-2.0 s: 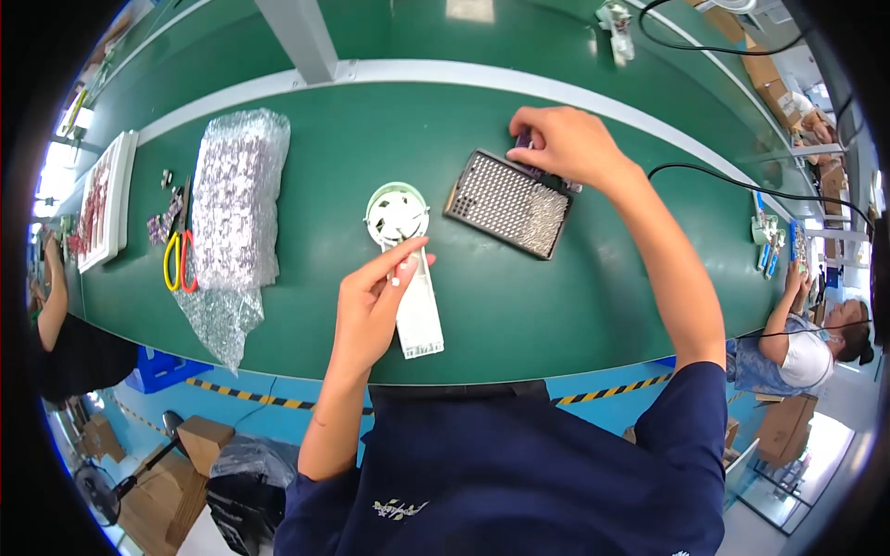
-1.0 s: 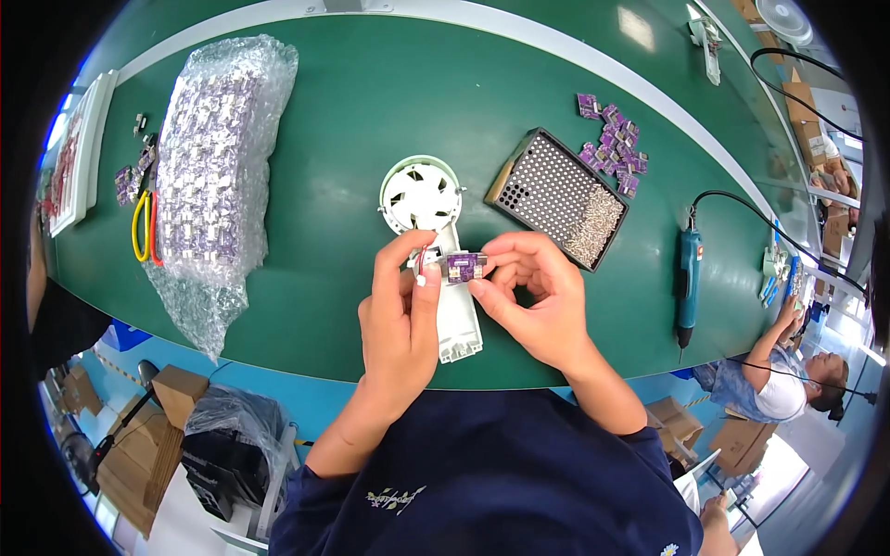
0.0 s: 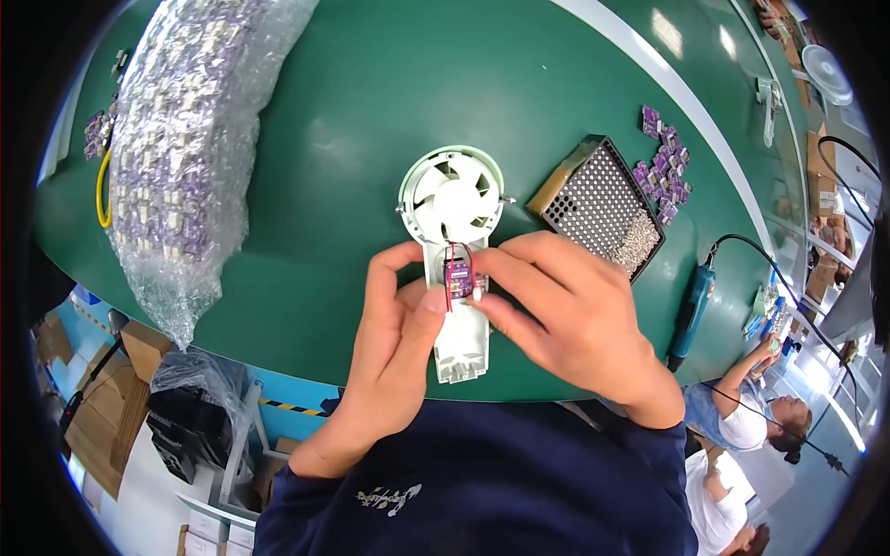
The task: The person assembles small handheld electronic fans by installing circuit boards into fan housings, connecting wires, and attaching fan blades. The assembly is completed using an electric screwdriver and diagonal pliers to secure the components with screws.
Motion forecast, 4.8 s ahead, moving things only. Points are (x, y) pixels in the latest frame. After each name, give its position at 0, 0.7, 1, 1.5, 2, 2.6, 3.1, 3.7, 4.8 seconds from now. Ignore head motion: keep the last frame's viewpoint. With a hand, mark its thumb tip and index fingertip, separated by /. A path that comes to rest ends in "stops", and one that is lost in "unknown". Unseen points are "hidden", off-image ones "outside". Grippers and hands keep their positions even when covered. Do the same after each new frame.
pale green handheld fan housing: (455, 257) (445, 252) (445, 256) (427, 253) (443, 251) (444, 250) (445, 253) (453, 255) (468, 254)
small purple circuit board: (460, 279) (447, 271) (448, 277) (436, 269) (450, 263) (450, 270) (451, 276) (459, 275) (471, 269)
teal electric screwdriver: (694, 311) (694, 311) (694, 311) (694, 311) (689, 298) (769, 305) (745, 268) (767, 367) (675, 472)
left hand: (436, 290)/(430, 245) (422, 292)/(440, 240) (427, 286)/(454, 250) (428, 265)/(455, 249) (445, 259)/(475, 240) (438, 266)/(471, 243) (442, 270)/(466, 259) (455, 267)/(487, 260) (453, 261)/(491, 256)
right hand: (487, 303)/(486, 261) (485, 300)/(483, 269) (481, 299)/(481, 272) (541, 309)/(558, 263) (680, 312)/(701, 304) (771, 458)/(867, 341) (770, 427)/(855, 291) unknown

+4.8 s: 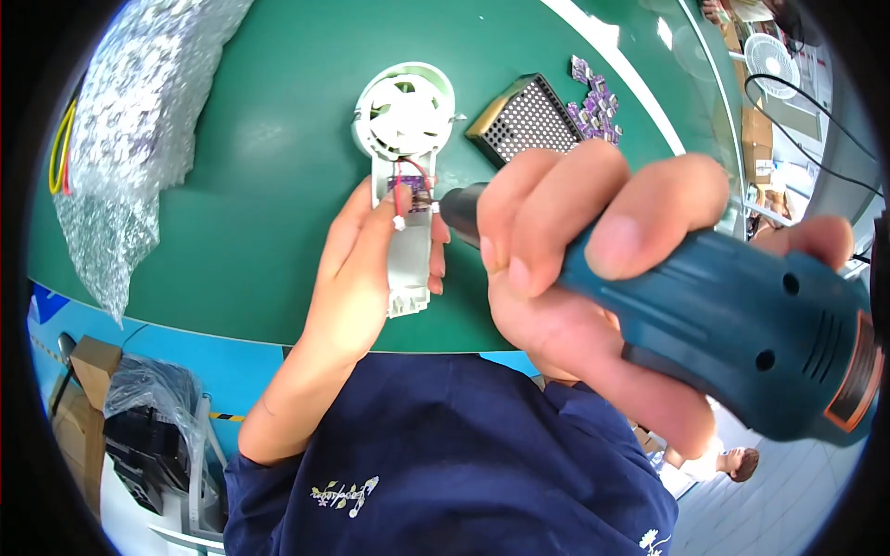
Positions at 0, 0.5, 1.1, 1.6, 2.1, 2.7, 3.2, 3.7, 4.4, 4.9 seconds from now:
pale green handheld fan housing: (405, 178) (408, 179) (406, 188) (400, 174) (387, 183) (394, 192) (403, 207) (392, 217) (397, 216) (401, 219)
small purple circuit board: (409, 193) (411, 187) (409, 184) (402, 184) (392, 186) (400, 200) (404, 215) stops
teal electric screwdriver: (681, 292) (665, 275) (650, 255) (763, 345) (626, 257) (606, 307) stops
left hand: (391, 182)/(427, 183) (396, 178)/(438, 186) (388, 192)/(427, 191) (386, 206)/(434, 166) (399, 198)/(424, 179) (387, 247)/(415, 178) (384, 252)/(427, 190) (376, 257)/(418, 202) (391, 257)/(420, 224) (400, 252)/(434, 214)
right hand: (651, 498)/(624, 300) (659, 520)/(815, 352) (682, 452)/(614, 238) (785, 432)/(820, 322) (620, 254)/(655, 251) (410, 224)/(413, 185) (463, 226)/(438, 203) (421, 251)/(407, 243) (442, 212)/(423, 197) (431, 211)/(422, 202)

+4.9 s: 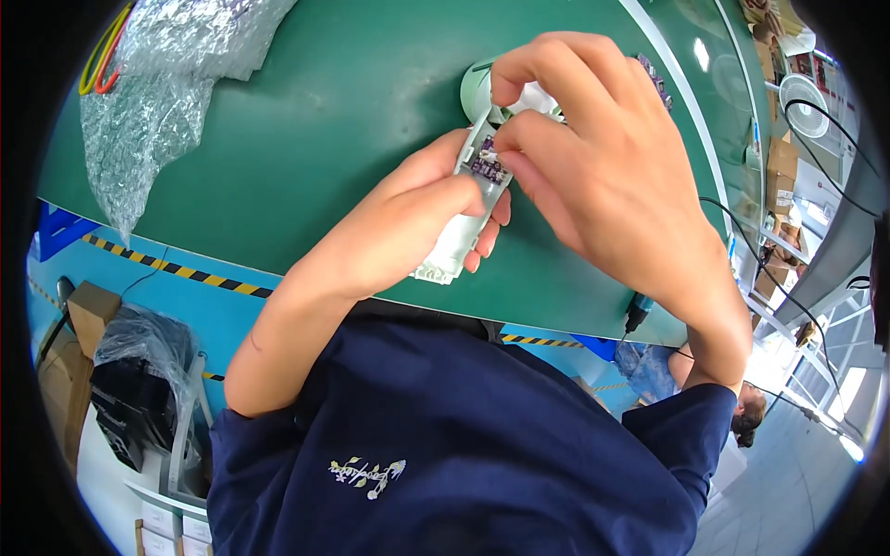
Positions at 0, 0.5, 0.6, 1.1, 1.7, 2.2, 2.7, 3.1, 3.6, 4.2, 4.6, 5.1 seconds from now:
pale green handheld fan housing: (481, 167) (514, 158) (519, 158) (501, 149) (477, 149) (466, 162) (460, 159) (464, 153) (478, 157) (516, 153) (509, 147) (465, 123)
small purple circuit board: (487, 165) (494, 162) (495, 164) (496, 158) (498, 151) (496, 166) (494, 161) (495, 153) (494, 158) (504, 158) (506, 159) (495, 145)
left hand: (478, 198)/(513, 170) (489, 190)/(511, 184) (490, 188)/(510, 184) (491, 191)/(514, 174) (492, 154)/(502, 175) (489, 155)/(510, 171) (488, 156)/(509, 166) (489, 160)/(513, 161) (486, 192)/(513, 172) (498, 190)/(528, 165) (496, 198)/(528, 167) (501, 174)/(520, 156)
right hand: (525, 159)/(524, 145) (532, 163)/(525, 143) (528, 151)/(521, 139) (517, 136)/(523, 129) (557, 170)/(555, 134) (548, 162)/(545, 140) (545, 158)/(542, 135) (551, 169)/(554, 152) (540, 170)/(549, 157) (551, 170)/(544, 155) (548, 164)/(556, 152) (617, 168)/(619, 143)

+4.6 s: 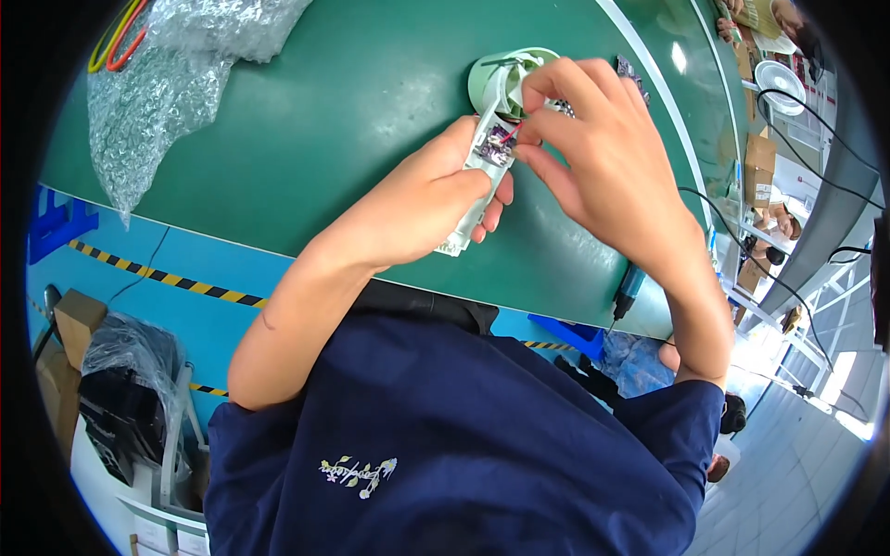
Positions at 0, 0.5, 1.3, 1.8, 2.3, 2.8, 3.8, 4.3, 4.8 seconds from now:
pale green handheld fan housing: (492, 146) (452, 124) outside outside outside stops
left hand: (489, 181)/(517, 153) (492, 159)/(509, 144) outside outside (420, 94)/(432, 53) unknown
right hand: (536, 149)/(543, 137) (600, 150)/(601, 126) (562, 264)/(562, 259) (563, 262)/(560, 256) (570, 252)/(567, 246) (574, 251)/(569, 246) (565, 225)/(565, 221) (560, 209)/(556, 204) (537, 230)/(539, 230)

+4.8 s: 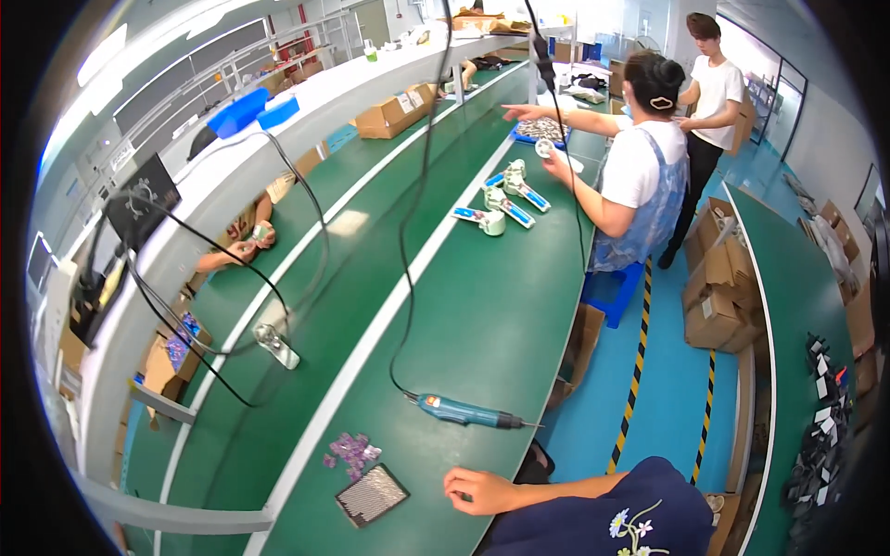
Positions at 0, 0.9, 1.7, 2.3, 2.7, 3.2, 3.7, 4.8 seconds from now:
black-handled diagonal pliers: hidden hidden hidden hidden hidden (121, 212) (77, 185) (418, 512)
left hand: outside outside (429, 546)/(436, 555) outside outside unknown
right hand: (455, 498)/(455, 496) (469, 527)/(462, 524) (534, 364)/(530, 346) (138, 221)/(141, 227) (172, 241)/(166, 240) (134, 194)/(131, 191) (126, 160)/(127, 163) (448, 480)/(443, 477)

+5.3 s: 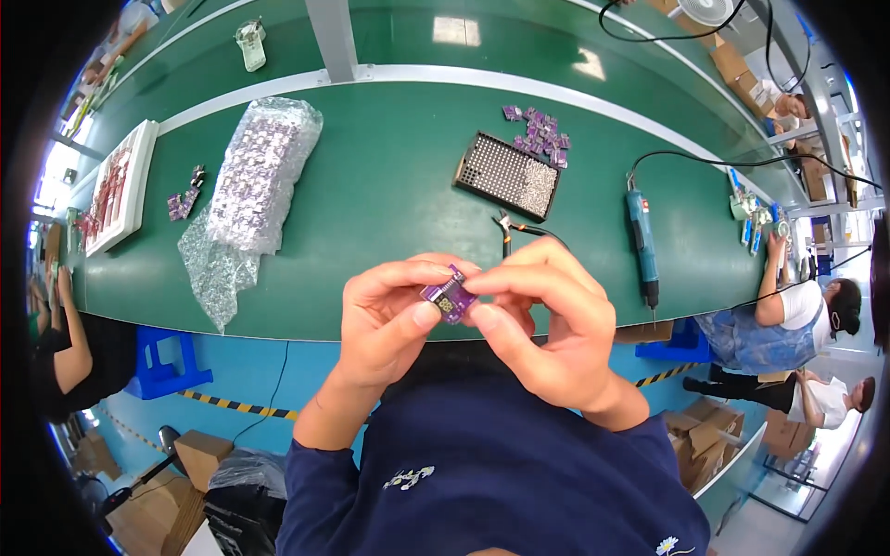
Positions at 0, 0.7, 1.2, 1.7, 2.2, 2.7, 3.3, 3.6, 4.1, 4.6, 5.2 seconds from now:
black-handled diagonal pliers: (516, 232) (516, 232) (510, 261) (551, 250) (499, 223) (515, 213) (604, 216) (353, 181) (368, 139) stops
small purple circuit board: (451, 296) (455, 244) (434, 198) (430, 199) (455, 211) (467, 220) (428, 205) (314, 274) (372, 220) (572, 232) (558, 275)
pale green handheld fan housing: (252, 44) (252, 44) (252, 44) (252, 44) (252, 44) (252, 44) (252, 44) (252, 44) (252, 44) (252, 44) (348, 43)
left hand: (425, 314)/(441, 271) (446, 247)/(454, 223) (425, 194)/(433, 185) (423, 196)/(428, 190) (449, 211)/(454, 203) (448, 220)/(468, 217) (407, 215)/(416, 206) (307, 281)/(311, 268) (360, 224)/(367, 213) (399, 47)/(381, 23) (384, 21)/(383, 14)
right hand: (486, 312)/(482, 280) (521, 266)/(523, 239) (514, 298)/(544, 241) (545, 284)/(516, 240) (471, 222)/(479, 207) (500, 218)/(487, 214) (581, 222)/(587, 199) (366, 191)/(358, 161) (397, 119)/(393, 95) (575, 237)/(569, 237) (566, 282)/(561, 272)

